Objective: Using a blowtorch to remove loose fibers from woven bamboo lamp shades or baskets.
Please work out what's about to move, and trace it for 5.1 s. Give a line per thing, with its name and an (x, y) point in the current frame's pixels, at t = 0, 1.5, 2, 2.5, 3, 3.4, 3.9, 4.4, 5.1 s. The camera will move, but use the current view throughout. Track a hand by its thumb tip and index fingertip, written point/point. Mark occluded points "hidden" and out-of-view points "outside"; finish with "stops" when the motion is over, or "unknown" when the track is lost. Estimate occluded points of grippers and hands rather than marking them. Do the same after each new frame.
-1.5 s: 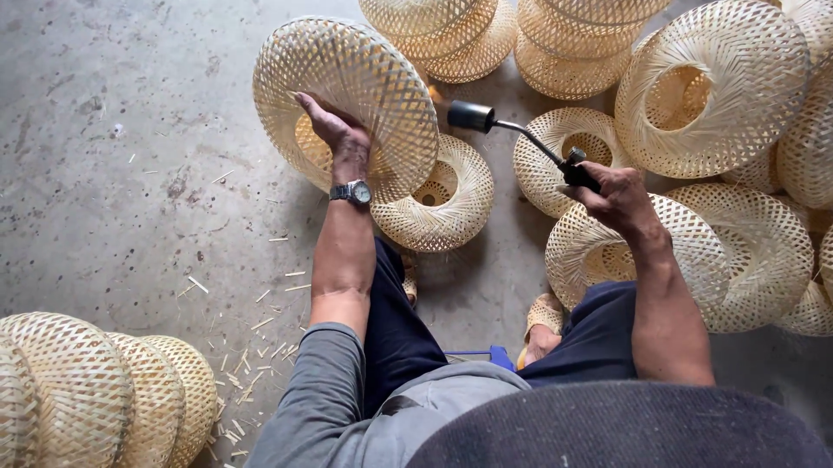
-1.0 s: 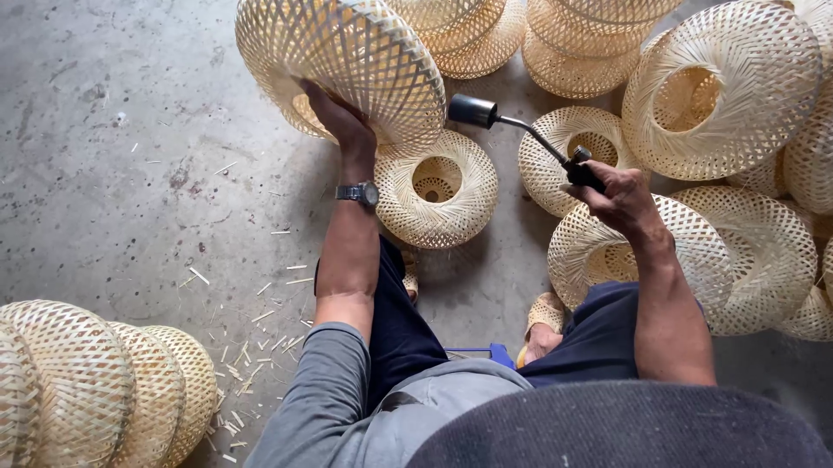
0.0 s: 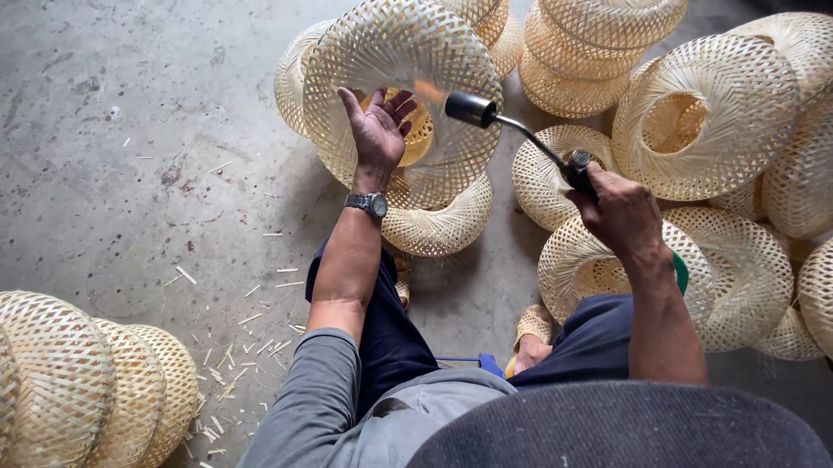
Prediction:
gas blowtorch with black nozzle: (528, 133) (545, 131) (543, 144) (535, 153) (523, 140) (533, 133) (536, 132) (528, 143) (526, 140)
woven bamboo lamp shade: (401, 103) (361, 89) (364, 76) (338, 79) (339, 75) (340, 84) (354, 77) (365, 84) (361, 82)
left hand: (338, 91)/(394, 81) (317, 92)/(333, 79) (297, 91)/(330, 69) (294, 96)/(305, 81) (300, 99)/(314, 83) (294, 95)/(315, 74) (292, 91)/(333, 77) (302, 92)/(344, 83) (304, 92)/(338, 75)
right hand: (567, 189)/(580, 169) (583, 193)/(592, 185) (587, 200)/(593, 189) (583, 206)/(590, 194) (574, 196)/(581, 176) (575, 192)/(586, 178) (575, 193)/(588, 177) (578, 203)/(588, 186) (577, 200)/(585, 181)

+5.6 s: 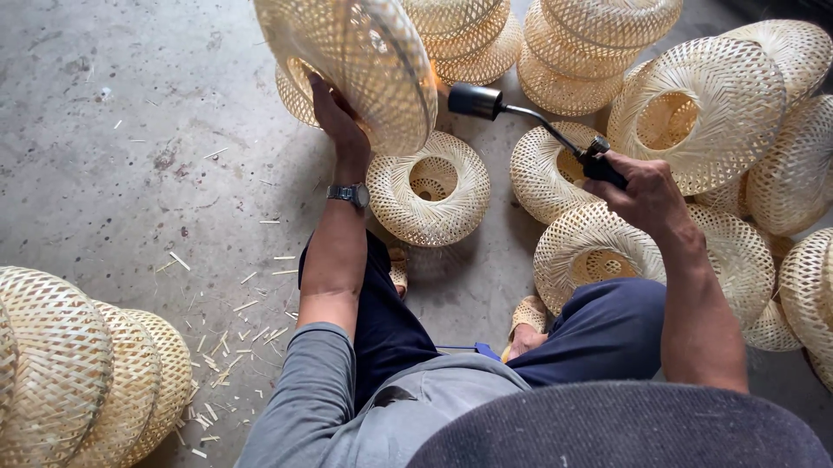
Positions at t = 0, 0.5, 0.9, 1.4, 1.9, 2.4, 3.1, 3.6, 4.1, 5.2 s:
gas blowtorch with black nozzle: (538, 118) (542, 95) (558, 82) (572, 69) (573, 31) (612, 40) (616, 43) (573, 84) (551, 103) (536, 92)
woven bamboo lamp shade: (348, 68) (374, 81) (388, 85) (378, 82) (400, 80) (405, 102) (348, 65) (331, 61) (331, 73) (340, 81)
left hand: (315, 88)/(335, 108) (351, 80)/(354, 100) (383, 96)/(375, 94) (427, 138)/(395, 129) (436, 159)/(416, 123) (322, 102)/(347, 95) (291, 106)/(323, 88) (269, 119)/(302, 93) (264, 107)/(292, 72) (276, 121)/(300, 94)
right hand: (585, 185)/(592, 165) (591, 169)/(601, 148) (607, 159)/(616, 140) (610, 143)/(622, 120) (623, 110)/(645, 102) (663, 123)/(668, 123) (659, 127)/(663, 126) (630, 152)/(630, 137) (612, 169)/(608, 152) (586, 158)/(591, 132)

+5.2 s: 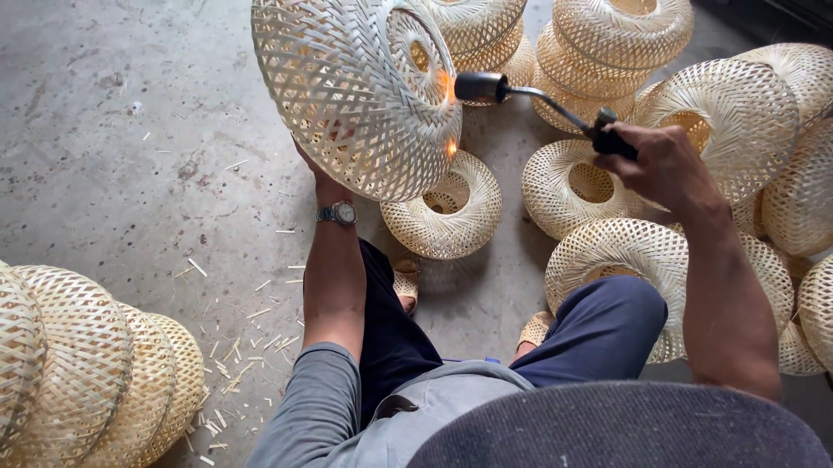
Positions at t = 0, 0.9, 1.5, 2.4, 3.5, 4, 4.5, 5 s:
gas blowtorch with black nozzle: (547, 99) (562, 49) (544, 34) (614, 2) (548, 2) (497, 43) (503, 98) (516, 132)
woven bamboo lamp shade: (357, 88) (379, 98) (384, 98) (391, 105) (395, 95) (373, 91) (338, 94) (325, 91)
left hand: (294, 125)/(318, 100) (302, 116)/(333, 93) (309, 111)/(334, 101) (324, 118)/(346, 103) (324, 117)/(350, 106) (307, 101)/(329, 80) (270, 113)/(287, 83) (257, 121)/(278, 89)
right hand: (595, 164)/(600, 138) (616, 116)/(620, 103) (617, 105)/(621, 82) (680, 71)/(686, 40) (609, 70)/(615, 49) (576, 105)/(579, 72) (585, 152)/(580, 121) (581, 181)/(573, 153)

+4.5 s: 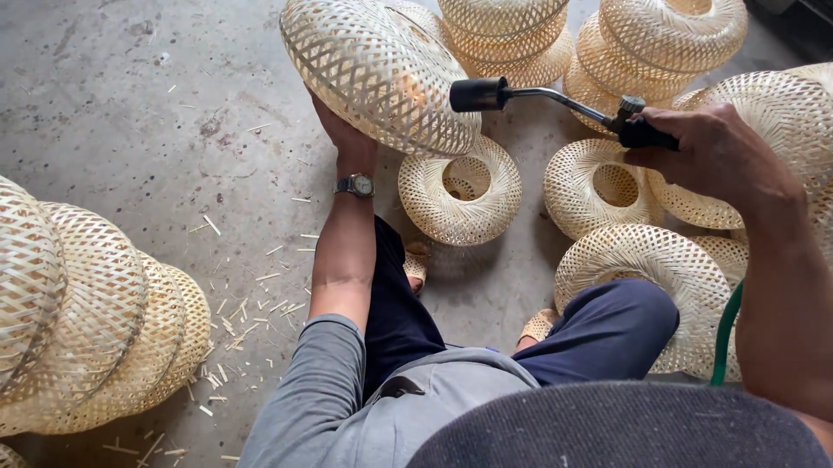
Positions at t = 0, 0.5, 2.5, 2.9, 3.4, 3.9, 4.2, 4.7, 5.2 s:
gas blowtorch with black nozzle: (553, 96) (557, 133) hidden hidden hidden hidden (627, 118) (622, 143) (632, 125)
woven bamboo lamp shade: (459, 189) (459, 189) (459, 189) (459, 189) (459, 189) (459, 189) (459, 189) (459, 189) (471, 207)
right hand: (631, 161)/(630, 128) (619, 191)/(614, 162) unknown

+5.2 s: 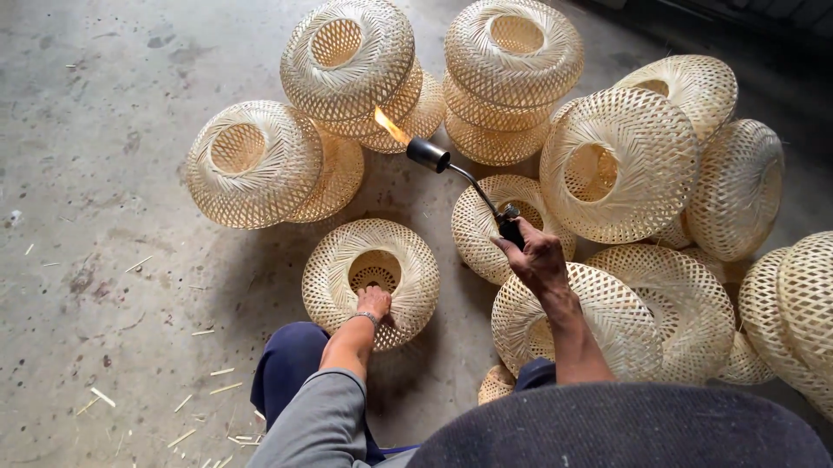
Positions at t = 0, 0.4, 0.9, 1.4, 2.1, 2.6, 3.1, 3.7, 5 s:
gas blowtorch with black nozzle: (470, 178) (464, 180) (464, 183) (448, 211) (461, 212) (479, 199) (478, 201) (487, 204) (471, 162)
woven bamboo lamp shade: (371, 282) (392, 300) (340, 239) (289, 202) (304, 203) (322, 203) (338, 205) (341, 209) (325, 222)
left hand: (384, 300)/(383, 296) (417, 318)/(405, 304) (389, 267)/(367, 245) (357, 246)/(337, 220) (363, 252)/(347, 225) (364, 259)/(355, 236) (364, 267)/(360, 244) (360, 267)/(360, 250) (364, 258)/(367, 251)
right hand: (492, 237)/(503, 227) (486, 236)/(497, 225) (486, 240)/(497, 228) (476, 263)/(485, 247) (492, 260)/(503, 245) (499, 256)/(513, 241) (504, 255)/(519, 241) (512, 258)/(527, 246) (526, 210)/(539, 190)

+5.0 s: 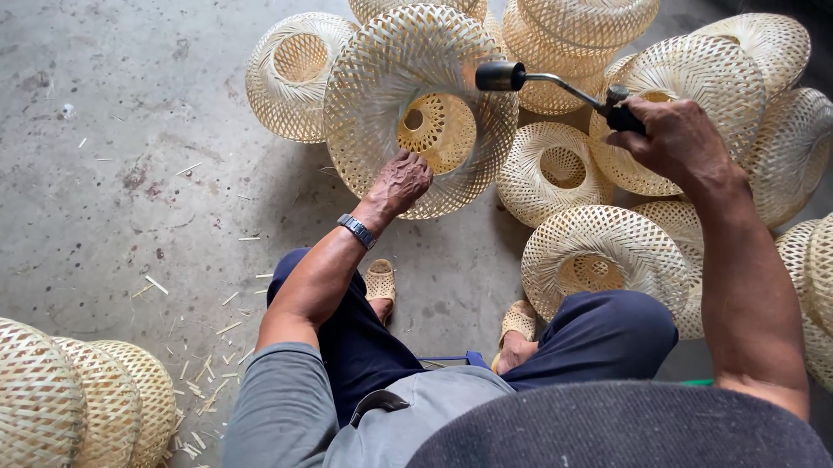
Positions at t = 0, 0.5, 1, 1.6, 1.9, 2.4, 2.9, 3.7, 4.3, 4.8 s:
gas blowtorch with black nozzle: (557, 82) (532, 37) (542, 30) (483, 54) (499, 55) (559, 86) (471, 36) (506, 96) (537, 129) (487, 82)
woven bamboo lamp shade: (420, 112) (422, 112) (424, 114) (422, 115) (421, 115) (417, 115) (426, 119) (408, 119) (383, 113) (397, 118)
left hand: (415, 180)/(418, 174) (420, 178)/(419, 174) (422, 181)/(420, 175) (422, 182)/(421, 177) (423, 178)/(421, 173) (416, 176)/(420, 168) (425, 181)/(425, 174) (417, 184)/(418, 171) (414, 187)/(409, 156) (415, 195)/(413, 168)
right hand: (608, 140)/(625, 121) (580, 97)/(603, 76) (584, 94)/(610, 75) (533, 106)/(551, 81) (550, 113)/(572, 94) (595, 143)/(618, 123) (516, 90)/(537, 70) (557, 151)/(572, 136) (572, 181)/(590, 167) (525, 139)/(544, 127)

